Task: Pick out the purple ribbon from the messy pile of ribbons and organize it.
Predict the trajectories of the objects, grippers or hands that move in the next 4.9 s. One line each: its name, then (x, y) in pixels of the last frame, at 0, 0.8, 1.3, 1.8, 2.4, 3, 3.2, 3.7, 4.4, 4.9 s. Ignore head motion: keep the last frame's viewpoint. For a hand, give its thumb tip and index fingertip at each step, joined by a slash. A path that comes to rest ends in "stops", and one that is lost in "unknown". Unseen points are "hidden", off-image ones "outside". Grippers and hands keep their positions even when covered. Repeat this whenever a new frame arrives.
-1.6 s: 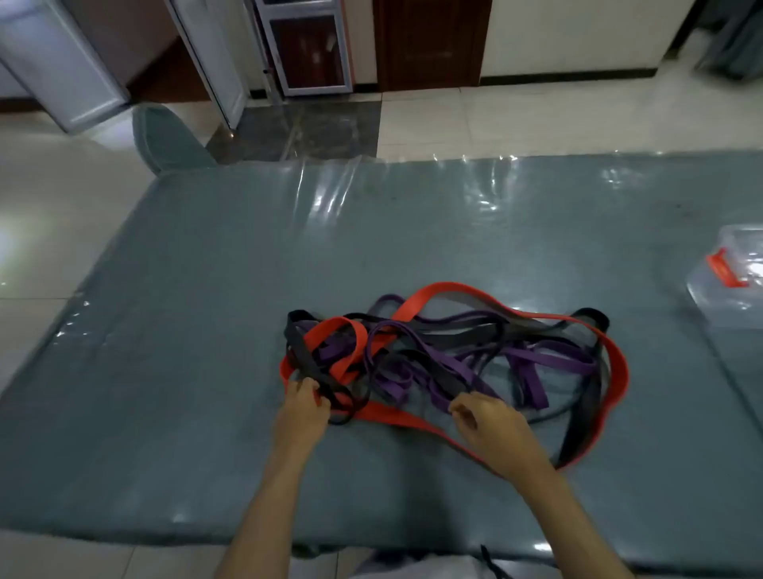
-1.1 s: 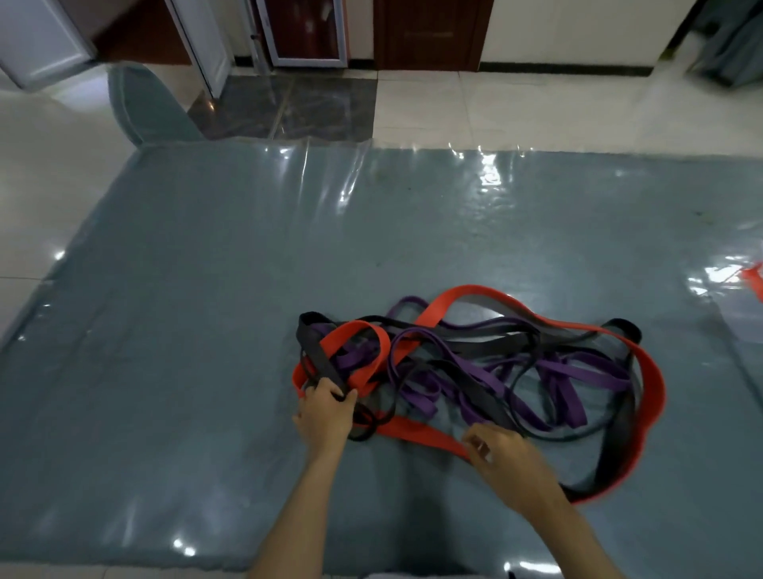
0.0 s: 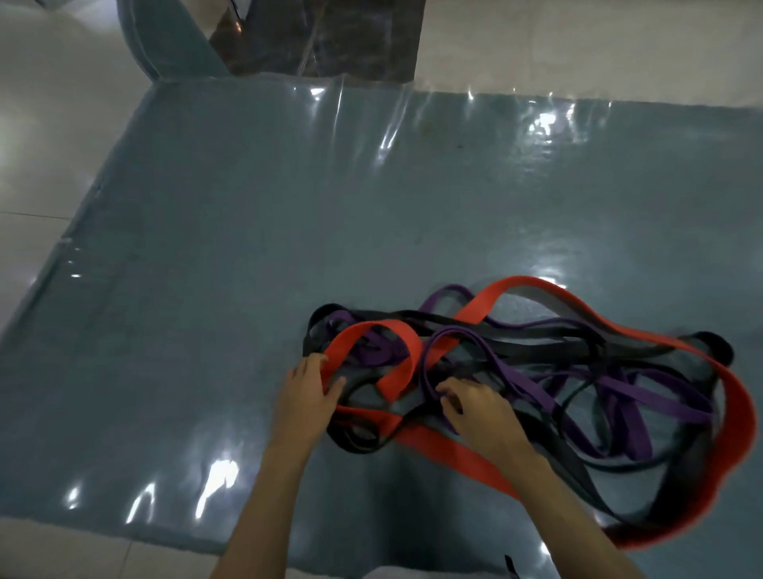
purple ribbon: (515, 380) (515, 380) (515, 380) (515, 380) (509, 370) (518, 354) (523, 360) (501, 340) (509, 336) (514, 304)
red ribbon: (411, 358) (407, 397) (410, 377) (430, 363) (467, 319) stops
black ribbon: (513, 351) (519, 365) (532, 368) (521, 356) (472, 341) stops
left hand: (340, 383)/(327, 365) (309, 365)/(276, 343) (259, 430)/(235, 415) (367, 408)/(370, 382) (372, 354)/(373, 343) (486, 433)/(450, 343) (501, 449)/(466, 349) (511, 388)/(451, 311) (587, 394)/(574, 347) (555, 282)/(552, 290)
right hand: (445, 396)/(438, 386) (476, 464)/(462, 451) (476, 474)/(471, 475) (494, 447)/(484, 437) (511, 389)/(515, 363) (518, 372)/(526, 351) (530, 366)/(538, 344) (519, 385)/(527, 347) (534, 334)/(527, 296) (475, 407)/(484, 364)

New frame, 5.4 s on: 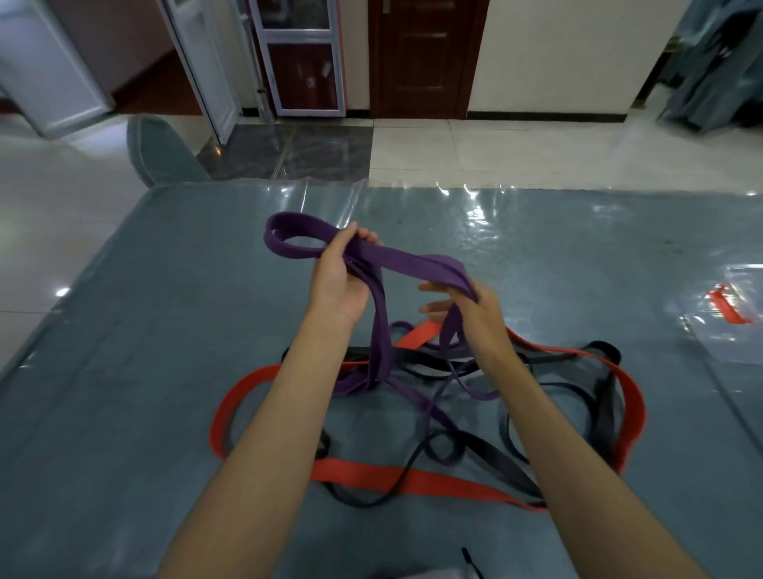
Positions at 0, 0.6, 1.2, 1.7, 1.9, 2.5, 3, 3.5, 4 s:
purple ribbon: (381, 263) (370, 287) (365, 381) (367, 381) (374, 385) (411, 375) (409, 405) (392, 434) (387, 430)
left hand: (360, 233)/(361, 236) (336, 242)/(334, 250) (313, 313)/(311, 315) (309, 323)/(306, 322) (307, 329)/(303, 320) (389, 380)/(386, 340) (378, 425)/(376, 385) (369, 451)/(370, 416) (382, 400)/(379, 389)
right hand: (448, 286)/(433, 278) (427, 326)/(424, 320) (499, 404)/(504, 397) (498, 399)/(504, 408) (496, 389)/(495, 399) (516, 333)/(513, 333) (520, 366)/(531, 358) (513, 417)/(511, 428) (495, 394)/(503, 392)

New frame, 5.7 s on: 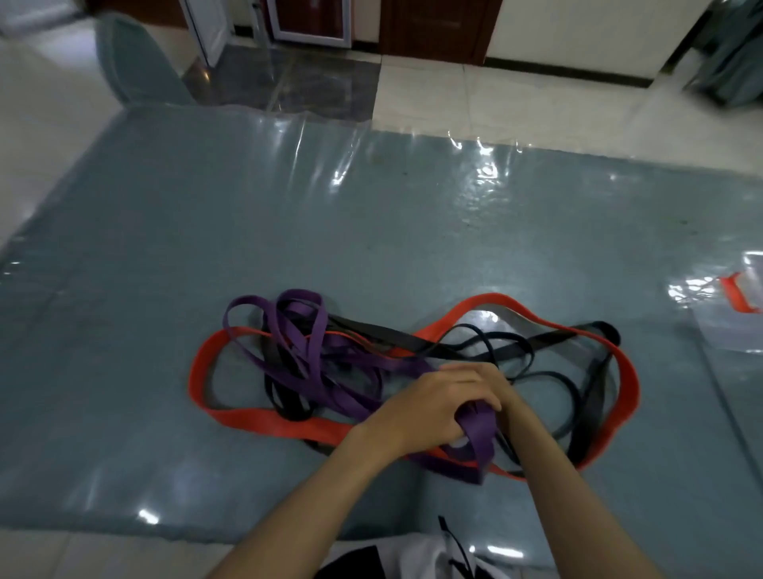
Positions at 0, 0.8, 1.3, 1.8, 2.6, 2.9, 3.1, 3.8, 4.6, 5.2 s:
purple ribbon: (358, 400) (416, 373) (377, 390) (363, 388) (361, 388) (369, 384) (369, 380) (374, 376) (380, 280) (425, 237)
left hand: (450, 425)/(492, 402) (400, 384)/(439, 336) (332, 370)/(370, 343) (306, 382)/(352, 352) (320, 381)/(351, 363) (323, 381)/(351, 357) (325, 377)/(345, 355) (329, 364)/(344, 346) (368, 284)/(385, 247) (368, 253)/(362, 175)
right hand: (454, 383)/(443, 377) (471, 327)/(460, 322) (469, 378)/(466, 383) (439, 371)/(453, 374) (432, 353)/(437, 362) (434, 369)/(431, 375) (446, 373)/(443, 382) (464, 388)/(459, 388) (374, 307)/(384, 237) (424, 191)/(435, 158)

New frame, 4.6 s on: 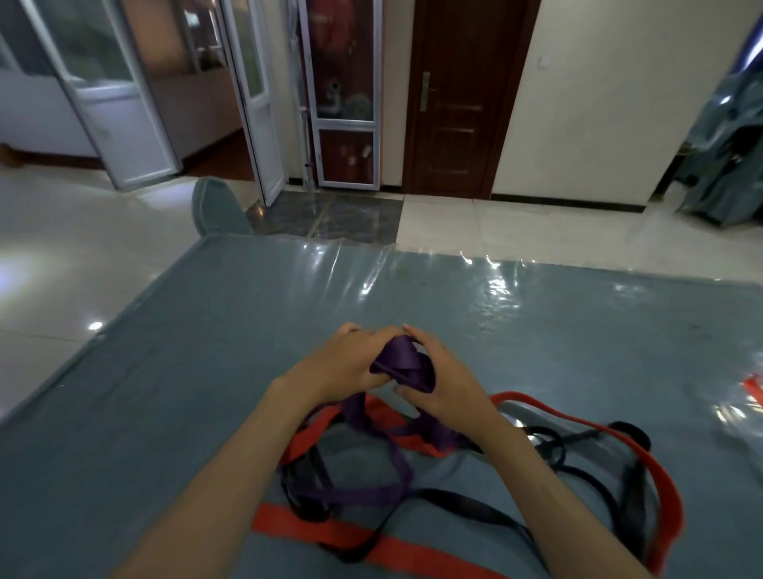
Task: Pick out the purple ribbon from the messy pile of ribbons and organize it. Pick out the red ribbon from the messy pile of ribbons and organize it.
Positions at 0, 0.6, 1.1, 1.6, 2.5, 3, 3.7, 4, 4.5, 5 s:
purple ribbon: (401, 364) (433, 325) (456, 256) (506, 238) outside (702, 498) (711, 514) (719, 523) (732, 514) (732, 514)
left hand: (391, 370)/(404, 339) (391, 342)/(387, 284) (454, 312)/(416, 224) (508, 274)/(485, 198) outside (668, 488)/(662, 464) (744, 560)/(721, 528) (705, 522)/(697, 520) (581, 521)/(572, 508) (384, 514)/(380, 496)
right hand: (395, 390)/(404, 331) (432, 294)/(440, 271) (444, 207)/(464, 173) (498, 181)/(526, 151) outside (719, 443)/(719, 442) (726, 449)/(734, 434) (756, 466)/(732, 437) (671, 520)/(656, 507) (598, 559)/(589, 535)

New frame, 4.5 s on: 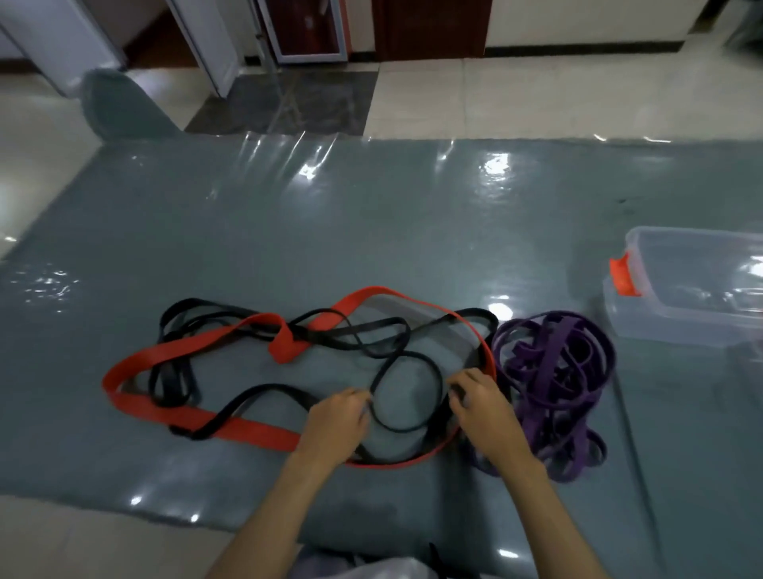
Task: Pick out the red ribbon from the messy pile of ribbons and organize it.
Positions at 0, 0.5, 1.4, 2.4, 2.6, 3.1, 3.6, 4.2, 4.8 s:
red ribbon: (286, 344) (286, 344) (267, 347) (266, 344) (266, 344) (298, 355) (355, 338) (352, 390) (286, 324)
black ribbon: (328, 340) (328, 340) (317, 340) (294, 334) stops
left hand: (366, 403)/(371, 391) (207, 402)/(209, 388) (118, 336)/(100, 332) (116, 293)/(104, 293) (127, 283)/(124, 281) (228, 390)/(231, 393) (265, 348)/(263, 332) (256, 421)/(292, 375) (209, 327)/(218, 304)
right hand: (456, 398)/(450, 387) (392, 429)/(399, 410) (306, 437)/(300, 427) (284, 437)/(278, 438) (282, 412)/(274, 416) (253, 352)/(258, 332) (334, 354)/(332, 355) (392, 345)/(395, 341) (244, 320)/(263, 292)

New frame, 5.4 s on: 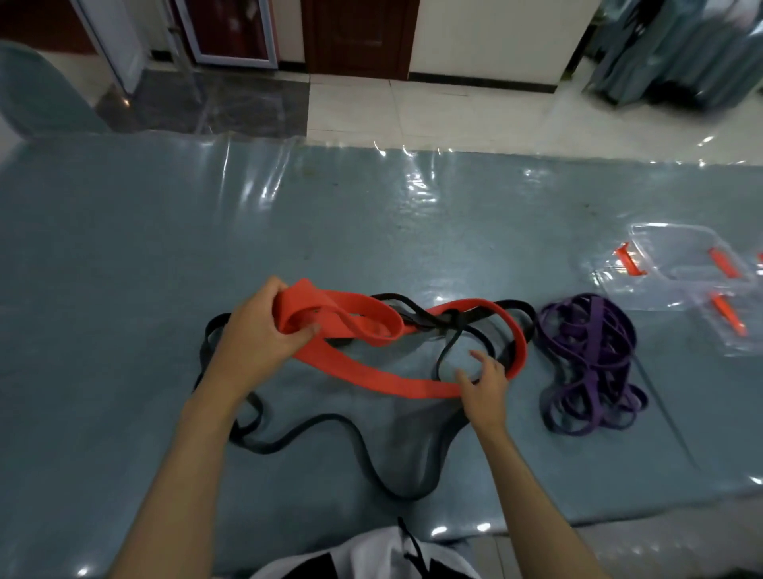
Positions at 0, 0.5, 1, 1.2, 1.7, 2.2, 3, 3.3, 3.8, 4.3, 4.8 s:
red ribbon: (364, 322) (378, 334) (399, 324) (400, 319) (407, 314) (399, 315) (413, 295) (412, 294) (393, 308) (384, 302) (373, 291)
black ribbon: (429, 320) (429, 320) (444, 314) (445, 311) (451, 309) (457, 308) (456, 305) (459, 294) (459, 326) (451, 333) (442, 291)
left hand: (317, 327)/(289, 314) (352, 334)/(344, 320) (402, 307)/(392, 285) (408, 298)/(395, 278) (406, 293)/(396, 276) (395, 301)/(386, 283) (388, 312)/(384, 290) (395, 307)/(385, 289) (367, 322)/(354, 304) (337, 299)/(318, 287) (330, 300)/(314, 285)
right hand: (458, 374)/(470, 356) (502, 358)/(506, 348) (519, 333)/(518, 324) (523, 327)/(515, 305) (538, 316)/(529, 298) (537, 316)/(526, 296) (524, 308)/(526, 305) (515, 299)/(523, 314) (499, 330)/(489, 337) (486, 350)/(487, 346) (529, 316)/(514, 293)

